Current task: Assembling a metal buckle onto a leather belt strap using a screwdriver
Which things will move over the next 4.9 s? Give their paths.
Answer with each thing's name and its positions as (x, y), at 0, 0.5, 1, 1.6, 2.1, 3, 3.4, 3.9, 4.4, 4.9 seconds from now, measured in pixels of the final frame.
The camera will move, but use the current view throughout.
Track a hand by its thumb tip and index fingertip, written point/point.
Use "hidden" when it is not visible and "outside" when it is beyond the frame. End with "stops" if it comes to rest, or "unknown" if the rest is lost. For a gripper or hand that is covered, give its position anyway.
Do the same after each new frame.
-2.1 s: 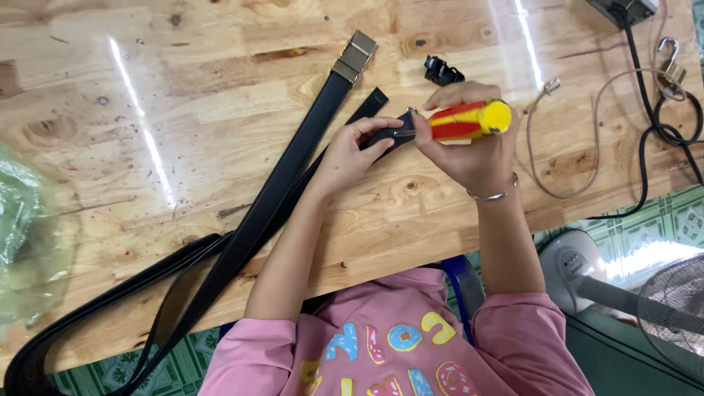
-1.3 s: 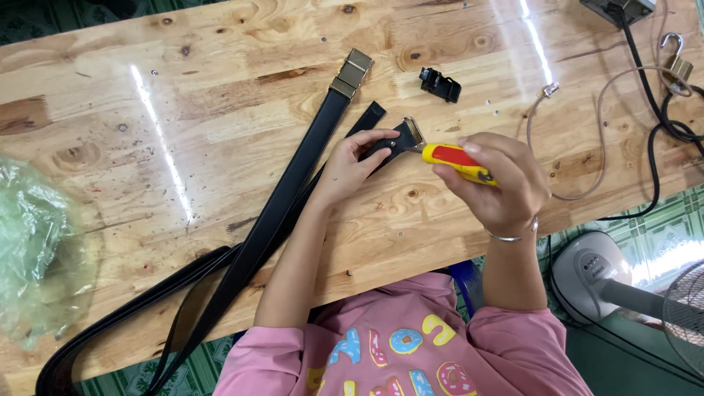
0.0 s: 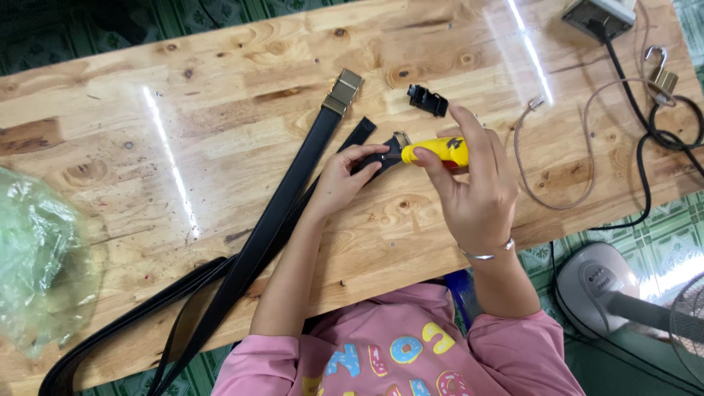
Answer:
yellow and red screwdriver: (431, 154) (420, 134) (422, 144) (428, 151) (430, 141) (434, 124) (438, 120) (423, 128) (400, 177) (410, 125)
black belt with silver pin buckle: (378, 158) (375, 158) (371, 158) (372, 159) (373, 160) (377, 158) (378, 160) (374, 158) (368, 161) (366, 169)
right hand: (419, 144)/(454, 106) (413, 150)/(424, 114) (428, 161)/(427, 129) (441, 176)/(431, 137) (438, 157)/(447, 115) (428, 132)/(437, 91) (438, 140)/(432, 95) (423, 148)/(412, 95) (401, 191)/(378, 155) (371, 146)/(372, 136)

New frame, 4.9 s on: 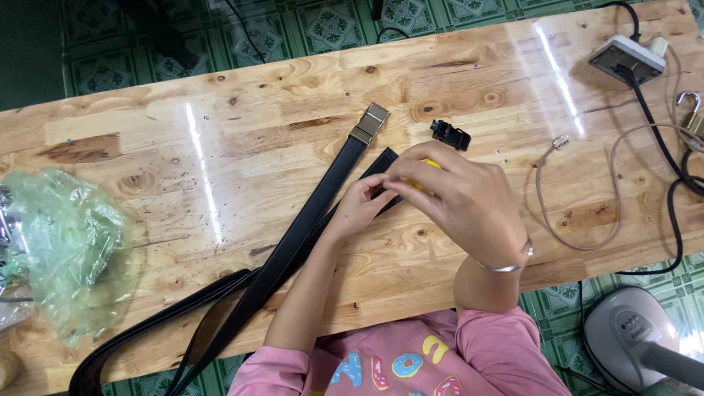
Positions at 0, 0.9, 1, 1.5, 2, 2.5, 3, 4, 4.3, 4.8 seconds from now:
yellow and red screwdriver: (427, 167) (426, 180) (432, 169) (425, 186) (428, 177) (434, 170) (431, 174) (439, 178) (436, 173) (441, 180)
left hand: (397, 191)/(401, 182) (401, 192)/(408, 178) (401, 192)/(407, 179) (400, 191)/(409, 179) (400, 191)/(408, 178) (400, 191)/(405, 179) (400, 190)/(409, 179) (402, 188)/(410, 176) (399, 189)/(407, 178) (398, 191)/(386, 158)
right hand: (390, 184)/(391, 175) (426, 196)/(410, 159) (417, 181)/(414, 139) (412, 198)/(402, 162) (405, 198)/(415, 173) (412, 180)/(428, 159) (421, 187)/(425, 169) (431, 194)/(440, 169) (405, 170)/(431, 160) (434, 202)/(430, 165)

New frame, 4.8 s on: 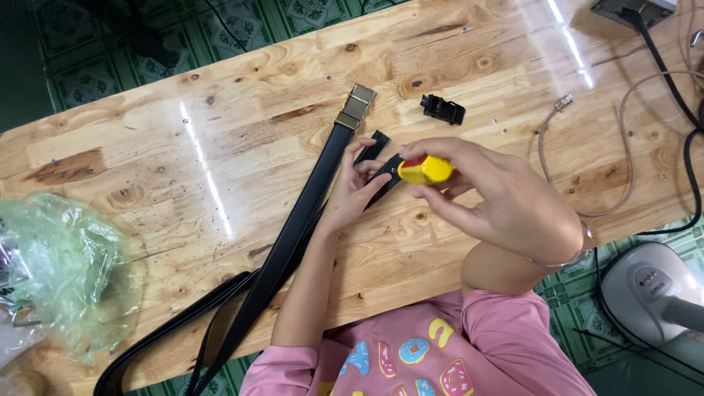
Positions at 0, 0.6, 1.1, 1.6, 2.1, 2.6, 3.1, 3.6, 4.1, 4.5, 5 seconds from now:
yellow and red screwdriver: (422, 169) (389, 189) (415, 166) (408, 169) (426, 162) (430, 160) (529, 139) (451, 115) (439, 129) (439, 139) (434, 141)
black belt with silver pin buckle: (385, 178) (375, 197) (376, 193) (384, 179) (389, 177) (395, 177) (401, 182) (399, 193) stops
black textured belt strap: (372, 148) (372, 148) (372, 148) (372, 148) (372, 148) (372, 148) (372, 148) (372, 148) (373, 157) (373, 165) (377, 170)
black ratchet buckle: (443, 109) (443, 109) (443, 109) (443, 109) (443, 109) (443, 109) (443, 109) (435, 107) (416, 130) (413, 143) (406, 146)
left hand: (389, 177)/(373, 143) (393, 188)/(382, 144) (391, 178)/(381, 144) (393, 176)/(383, 144) (392, 176)/(386, 147) (394, 176)/(390, 151) (392, 181)/(400, 159) (372, 173)/(379, 159) (378, 164)/(364, 157) (376, 169)/(377, 138) (385, 175)/(389, 149)
right hand: (418, 194)/(409, 155) (400, 210)/(371, 172) (385, 190)/(372, 179) (396, 180)/(412, 160) (404, 169)/(418, 151) (416, 180)/(424, 151) (533, 98)/(537, 91) (434, 126)/(445, 97) (421, 146)/(418, 116) (418, 152)/(410, 126) (411, 159)/(402, 132)

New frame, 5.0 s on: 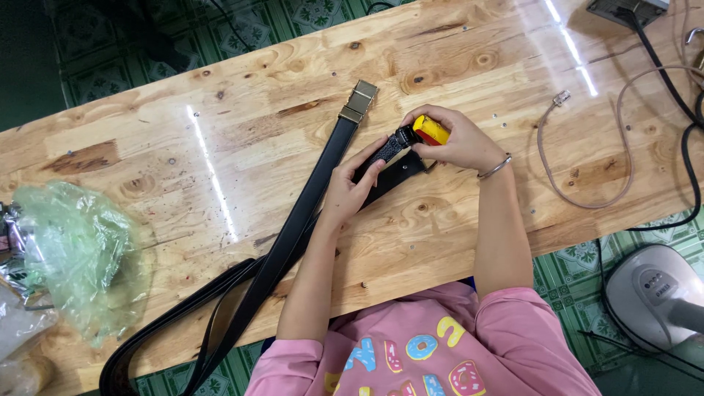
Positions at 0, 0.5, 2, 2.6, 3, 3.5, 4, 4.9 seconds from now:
yellow and red screwdriver: (432, 131) (434, 136) (428, 147) (432, 142) (428, 146) (428, 147) (430, 152) (442, 147)
black ratchet buckle: (406, 136) (407, 148) (400, 153) (401, 150) (397, 155) (398, 156) (401, 158) (416, 151)
left hand: (385, 162)/(389, 137) (391, 164)/(392, 144) (382, 161)/(388, 147) (378, 156)/(386, 144) (383, 158)/(385, 147) (388, 163)/(390, 151) (394, 167)/(391, 158) (423, 149)/(423, 149)
right hand: (411, 148)/(402, 123) (420, 158)/(408, 134) (414, 163)/(404, 140) (409, 162)/(400, 139) (405, 166)/(398, 140) (407, 169)/(398, 146) (408, 171)/(399, 149) (420, 168)/(414, 144)

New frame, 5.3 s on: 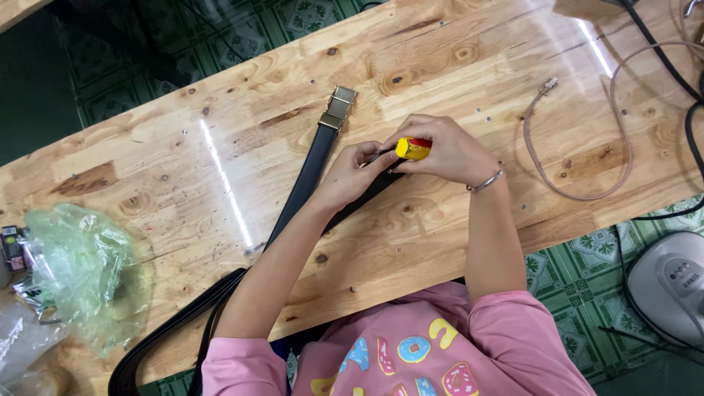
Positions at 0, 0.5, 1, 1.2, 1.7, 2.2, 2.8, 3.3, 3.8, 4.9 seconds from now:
yellow and red screwdriver: (416, 148) (448, 151) (439, 152) (438, 151) (465, 139) (410, 106) (409, 113) (401, 110) (400, 112) (401, 118)
black belt with gold clamp buckle: (284, 221) (284, 221) (284, 221) (284, 221) (281, 234) stops
black ratchet buckle: (391, 154) (400, 141) (397, 141) (392, 137) (383, 133) stops
left hand: (399, 153)/(399, 153) (390, 151)/(395, 149) (390, 148)/(390, 147) (369, 156)/(362, 132) (341, 137)/(319, 123) (338, 135)/(321, 122) (338, 134)/(319, 121) (320, 130)/(294, 116) (320, 128)/(294, 114) (323, 124)/(299, 112)
right hand: (396, 172)/(386, 148) (410, 135)/(408, 128) (399, 136)/(406, 136) (401, 122)/(407, 126) (468, 79)/(460, 94) (443, 82)/(433, 98) (443, 88)/(430, 102) (434, 92)/(412, 104) (415, 95)/(394, 100) (415, 102)/(400, 108)

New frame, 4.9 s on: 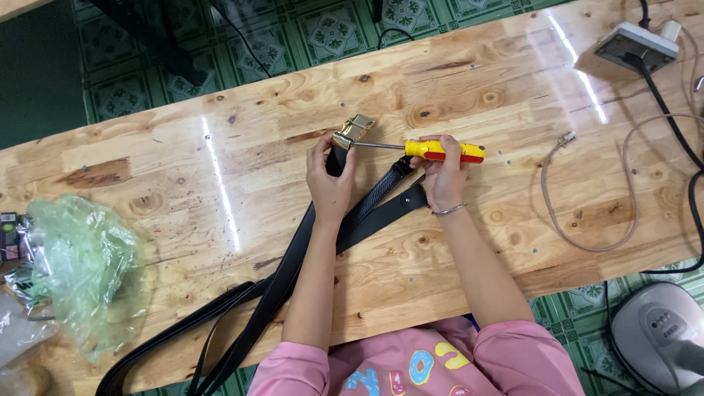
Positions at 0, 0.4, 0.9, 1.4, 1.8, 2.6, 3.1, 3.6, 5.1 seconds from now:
yellow and red screwdriver: (427, 150) (433, 150) (415, 160) (420, 159) (425, 165) (454, 133) (454, 129) (457, 130) (440, 137)
left hand: (352, 148)/(329, 133) (355, 151)/(332, 135) (343, 147)/(317, 136) (348, 149)/(324, 136) (358, 159)/(340, 141) (369, 161)/(350, 153) (371, 158)/(359, 147) (374, 161)/(365, 144) (365, 172)/(365, 148)
right hand: (443, 137)/(427, 141) (449, 135)/(432, 140) (434, 149)/(416, 152) (439, 147)/(420, 147) (441, 150)/(427, 155) (481, 122)/(460, 124) (479, 117)/(459, 121) (484, 118)/(461, 122) (455, 122)/(447, 128)

